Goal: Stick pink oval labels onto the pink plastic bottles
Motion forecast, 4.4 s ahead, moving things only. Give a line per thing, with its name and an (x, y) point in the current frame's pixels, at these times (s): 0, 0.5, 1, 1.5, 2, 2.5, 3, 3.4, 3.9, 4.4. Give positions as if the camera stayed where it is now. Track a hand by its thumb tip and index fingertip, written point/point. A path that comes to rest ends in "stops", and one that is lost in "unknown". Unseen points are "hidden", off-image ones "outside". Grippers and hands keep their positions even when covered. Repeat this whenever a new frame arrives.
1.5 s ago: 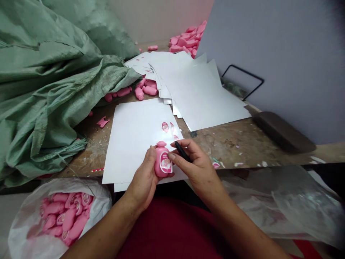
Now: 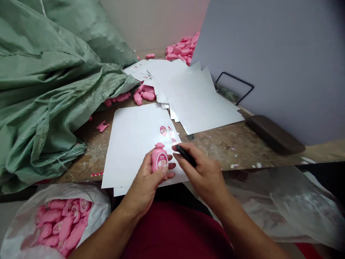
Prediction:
pink plastic bottle: (159, 160) (164, 167) hidden hidden hidden hidden hidden hidden hidden hidden
black pen-like tool: (185, 155) (185, 148) (185, 137) (176, 122) (175, 126) stops
left hand: (169, 164)/(163, 149) (171, 165)/(171, 155) unknown
right hand: (175, 155)/(173, 151) (170, 151)/(176, 153) (181, 138)/(180, 142) (177, 121)/(179, 125) (173, 127)/(172, 128) (172, 126)/(171, 128) (172, 126)/(170, 126) (171, 126)/(169, 125) stops

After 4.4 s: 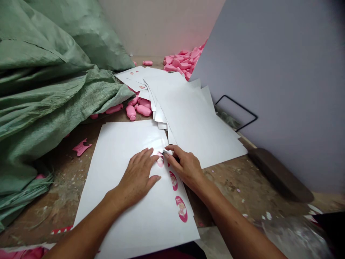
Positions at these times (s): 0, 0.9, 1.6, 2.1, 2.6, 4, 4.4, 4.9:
pink plastic bottle: (131, 112) (131, 112) (122, 118) (131, 226) (133, 241) (133, 247) outside hidden
black pen-like tool: (172, 155) (190, 166) (196, 163) (170, 224) (158, 249) (162, 229) (183, 198) (188, 189)
pink oval label: (160, 160) (175, 172) (181, 169) (151, 241) (138, 257) (132, 253) hidden hidden
left hand: (156, 175)/(159, 158) (129, 132)/(137, 125) (125, 119)/(123, 114) (125, 212)/(134, 202) (115, 219)/(137, 212) outside/(145, 222) outside (78, 134)/(76, 128)
right hand: (165, 155)/(164, 152) (177, 164)/(176, 168) (182, 162)/(182, 164) (153, 233)/(160, 214) (138, 253)/(145, 241) (142, 236)/(152, 227) (164, 199)/(170, 188) (176, 188)/(178, 182)

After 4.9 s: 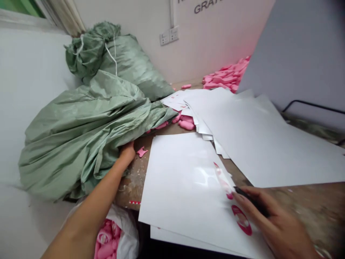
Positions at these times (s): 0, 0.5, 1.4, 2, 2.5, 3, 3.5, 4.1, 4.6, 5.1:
pink plastic bottle: hidden (135, 140) (157, 198) (159, 200) (167, 191) (175, 184) (182, 176) (195, 179) stops
black pen-like tool: (249, 199) (259, 199) (256, 207) (233, 183) (303, 159) outside (271, 205) (233, 207) (230, 207) (228, 207)
white label backing sheet: (189, 183) (189, 183) (189, 183) (183, 185) (222, 165) (263, 141) stops
left hand: (142, 141)/(140, 137) (143, 141)/(141, 134) (158, 202)/(154, 190) (159, 200)/(159, 193) unknown
right hand: (233, 194)/(235, 191) (243, 193)/(241, 192) (237, 208)/(230, 200) (224, 188)/(222, 183) (283, 162)/(273, 158) (324, 134)/(336, 141) (254, 205)/(246, 199) (228, 202)/(224, 205) (225, 202)/(223, 207) (219, 202)/(225, 207)

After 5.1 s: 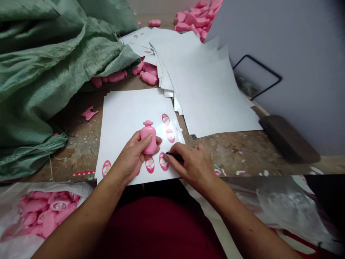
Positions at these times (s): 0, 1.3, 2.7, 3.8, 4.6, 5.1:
pink plastic bottle: (148, 138) (156, 153) (152, 166) hidden hidden hidden
black pen-like tool: (175, 156) (192, 155) (175, 152) hidden hidden (178, 149)
pink oval label: (163, 161) (164, 159) (153, 166) hidden hidden hidden
left hand: (151, 134)/(152, 130) (155, 141)/(160, 137) (169, 184)/(160, 149) unknown
right hand: (168, 154)/(172, 157) (172, 154)/(174, 159) (161, 155)/(166, 143) unknown

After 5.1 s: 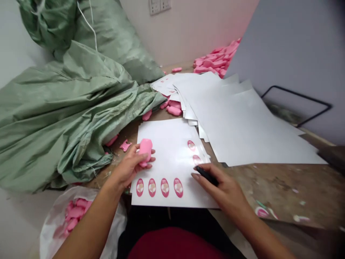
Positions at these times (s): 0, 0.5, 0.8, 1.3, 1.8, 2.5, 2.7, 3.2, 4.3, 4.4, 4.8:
pink plastic bottle: (144, 152) (160, 170) (163, 168) (165, 169) (164, 169) (164, 169) (164, 169) (164, 169) (164, 169) (164, 169) (165, 173)
black pen-like tool: (206, 176) (192, 180) (193, 184) (191, 184) (191, 185) (192, 185) (193, 185) (190, 183) (189, 181) (191, 181) (199, 190)
left hand: (149, 154)/(147, 146) (163, 168)/(158, 158) (166, 165)/(164, 161) (168, 166)/(166, 160) (168, 166)/(165, 161) (168, 166)/(166, 161) (167, 166)/(166, 161) (168, 166)/(166, 161) (168, 166)/(166, 160) (167, 166)/(165, 160) (171, 176)/(169, 166)
right hand: (194, 173)/(193, 171) (179, 180)/(181, 177) (186, 181)/(185, 182) (184, 180)/(185, 183) (186, 181)/(187, 184) (185, 182)/(186, 183) (187, 182)/(187, 183) (184, 179)/(186, 181) (183, 178)/(183, 180) (184, 179)/(183, 180) (191, 188)/(189, 187)

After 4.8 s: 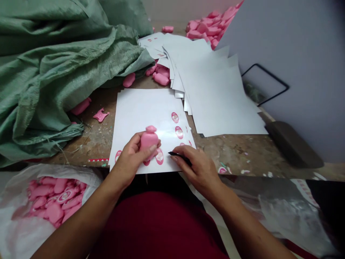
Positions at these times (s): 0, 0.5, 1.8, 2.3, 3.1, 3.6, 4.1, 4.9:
pink plastic bottle: (149, 142) (153, 173) (157, 181) (157, 181) (157, 181) (157, 181) (157, 180) (150, 180)
black pen-like tool: (180, 157) (173, 164) (169, 164) (171, 164) (166, 161) (175, 158) (178, 144) (192, 158)
pink oval label: (159, 156) (159, 156) (159, 156) (159, 156) (159, 156) (159, 156) (167, 147) (183, 175)
left hand: (155, 145)/(154, 136) (148, 176)/(159, 169) (148, 180)/(160, 173) (147, 181)/(160, 173) (148, 180)/(160, 173) (148, 181)/(160, 173) (148, 181)/(161, 174) (154, 184)/(155, 165)
right hand: (173, 156)/(171, 156) (170, 161)/(167, 161) (168, 161)/(167, 163) (168, 160)/(166, 162) (166, 159)/(160, 159) (173, 155)/(165, 150) (178, 147)/(170, 144) (175, 162)/(178, 160)

